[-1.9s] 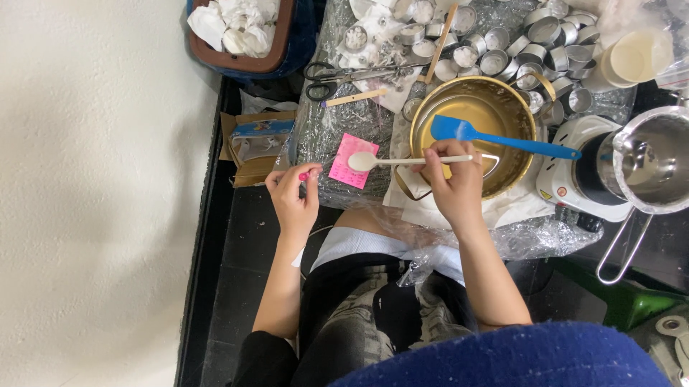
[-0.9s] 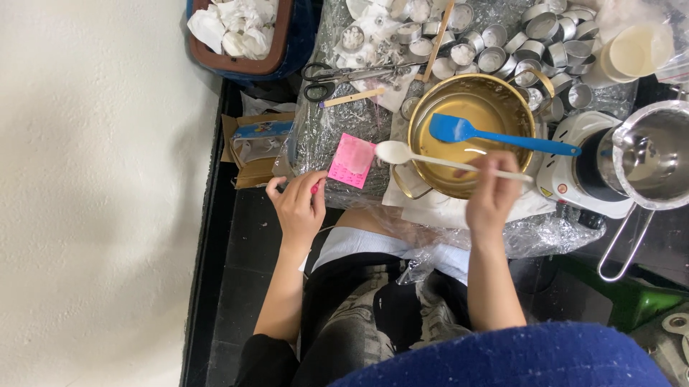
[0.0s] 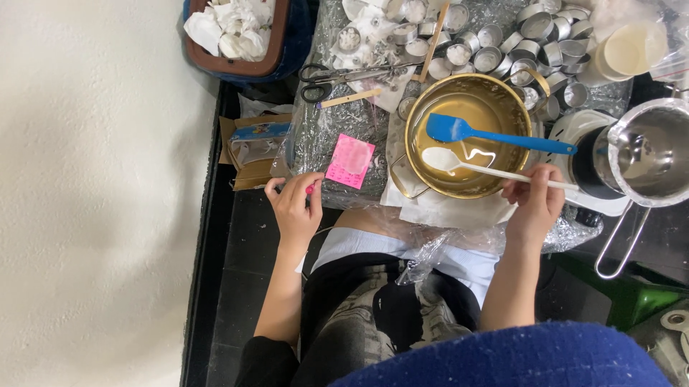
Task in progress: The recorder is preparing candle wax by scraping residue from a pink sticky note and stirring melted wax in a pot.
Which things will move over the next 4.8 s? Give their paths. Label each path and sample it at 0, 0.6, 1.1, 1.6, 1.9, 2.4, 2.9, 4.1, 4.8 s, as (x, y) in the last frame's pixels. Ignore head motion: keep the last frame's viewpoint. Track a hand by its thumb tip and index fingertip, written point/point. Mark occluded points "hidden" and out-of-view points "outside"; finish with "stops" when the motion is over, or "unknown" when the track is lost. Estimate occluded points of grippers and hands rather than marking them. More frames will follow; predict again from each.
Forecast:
white plastic spoon: (497, 173) (433, 159) (398, 158) (391, 160) (402, 160) (410, 160) stops
small pink-handled pick tool: (310, 189) (309, 185) (307, 186) (307, 186) (310, 184) (311, 183) (306, 179) (317, 161) (316, 173)
left hand: (319, 181)/(320, 176) (318, 176)/(319, 172) (314, 176)/(315, 174) (315, 178)/(315, 176) (318, 176)/(318, 173) (319, 174)/(319, 173) (314, 170)/(315, 171) (323, 156)/(325, 156) (323, 167)/(324, 164)
right hand: (546, 168)/(530, 174) (468, 149)/(463, 156) (417, 149)/(416, 153) (407, 151)/(410, 155) (420, 149)/(418, 155) (431, 151)/(428, 158) stops

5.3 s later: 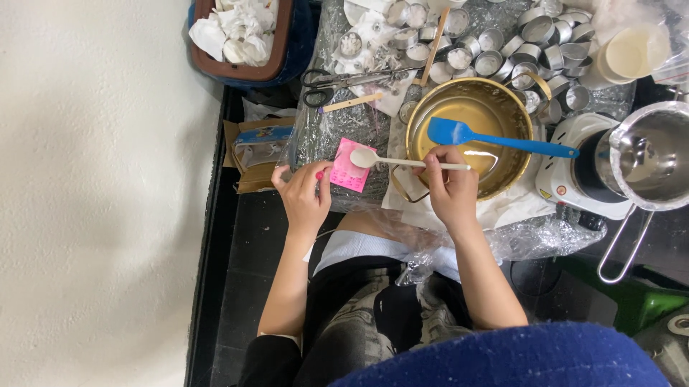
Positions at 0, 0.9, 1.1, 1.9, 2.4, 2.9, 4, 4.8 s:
white plastic spoon: (410, 162) (399, 161) (403, 160) (393, 169) (389, 172) (382, 174) (507, 176) (450, 173)
small pink-handled pick tool: (321, 175) (316, 178) (309, 184) (305, 192) stops
left hand: (328, 168)/(329, 167) (324, 170)/(325, 168) (317, 177)/(319, 176) (313, 184)/(316, 185) stops
right hand: (430, 155)/(428, 159) (417, 155)/(417, 159) (422, 152)/(420, 157) (409, 160)/(410, 165) (404, 166)/(406, 168) (395, 174)/(400, 173) (547, 170)/(534, 177) (494, 165)/(484, 171)

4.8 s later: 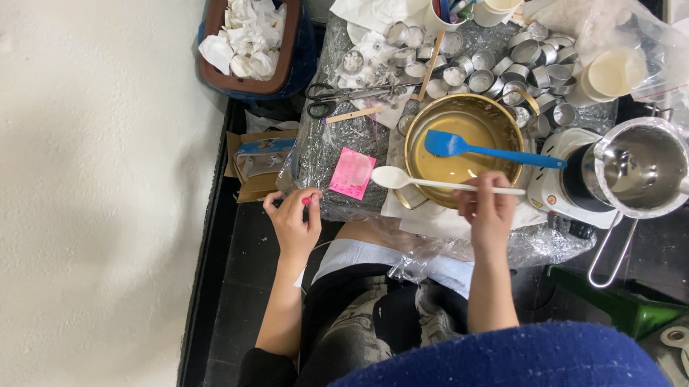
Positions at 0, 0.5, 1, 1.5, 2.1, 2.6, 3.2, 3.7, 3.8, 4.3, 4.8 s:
white plastic spoon: (447, 185) (397, 183) (395, 183) (399, 182) (397, 181) (387, 184) (394, 182) (480, 181) (497, 183) (492, 180) (449, 178)
right hand: (488, 177)/(478, 183) (418, 174)/(415, 180) (410, 175)/(410, 179) (417, 175)/(416, 177) (415, 174)/(413, 177) (402, 179)/(403, 181) (408, 176)/(408, 178) (517, 180)/(504, 186) (536, 182)/(524, 187) (535, 178)/(521, 184) (492, 170)/(479, 175)

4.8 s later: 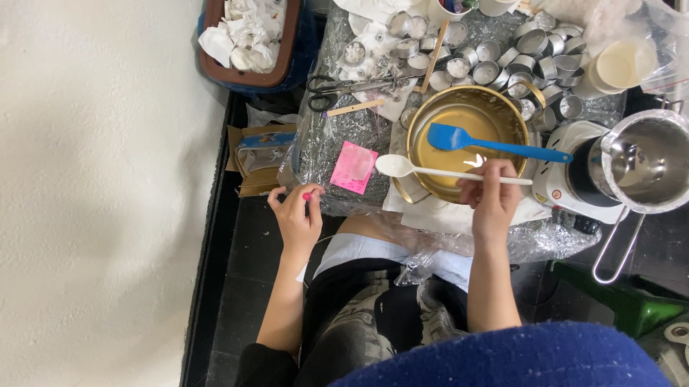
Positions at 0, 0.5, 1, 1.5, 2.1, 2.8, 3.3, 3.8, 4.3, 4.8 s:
white plastic spoon: (452, 174) (414, 177) (403, 178) stops
right hand: (497, 166)/(484, 172) (443, 167)/(434, 174) (425, 165)/(420, 172) (423, 166)/(419, 173) stops

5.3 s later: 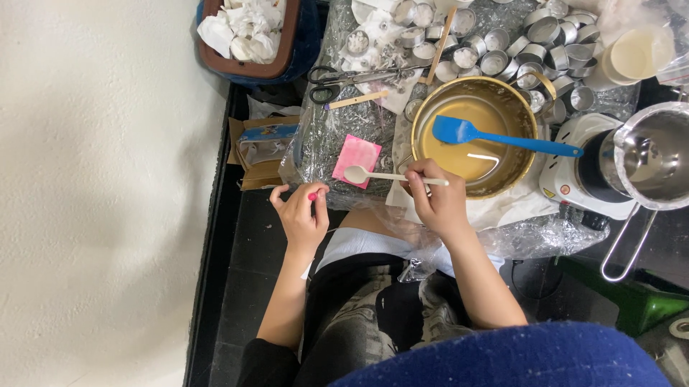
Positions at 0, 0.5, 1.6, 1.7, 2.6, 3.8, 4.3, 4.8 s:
white plastic spoon: (396, 177) (389, 183) (387, 187) (399, 181) (505, 171) (404, 174) stops
right hand: (410, 172)/(411, 174) (399, 185)/(403, 183) (396, 191)/(399, 189) (408, 187)/(411, 187) (552, 168)/(536, 173) (421, 165)/(420, 170) stops

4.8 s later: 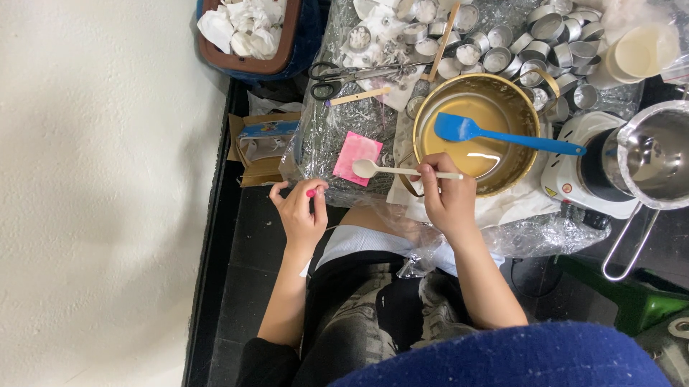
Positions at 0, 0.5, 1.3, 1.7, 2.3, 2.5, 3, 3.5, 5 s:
white plastic spoon: (407, 171) (409, 171) (404, 174) (405, 173) (409, 173) (410, 174) (485, 170) (522, 177) (487, 175)
right hand: (425, 163)/(423, 168) (427, 162)/(424, 169) (421, 166)/(419, 171) (423, 167)/(421, 171) (427, 165)/(424, 171) (428, 165)/(425, 171) (522, 168)/(509, 171) (562, 174)/(546, 183) (537, 174)/(520, 179)

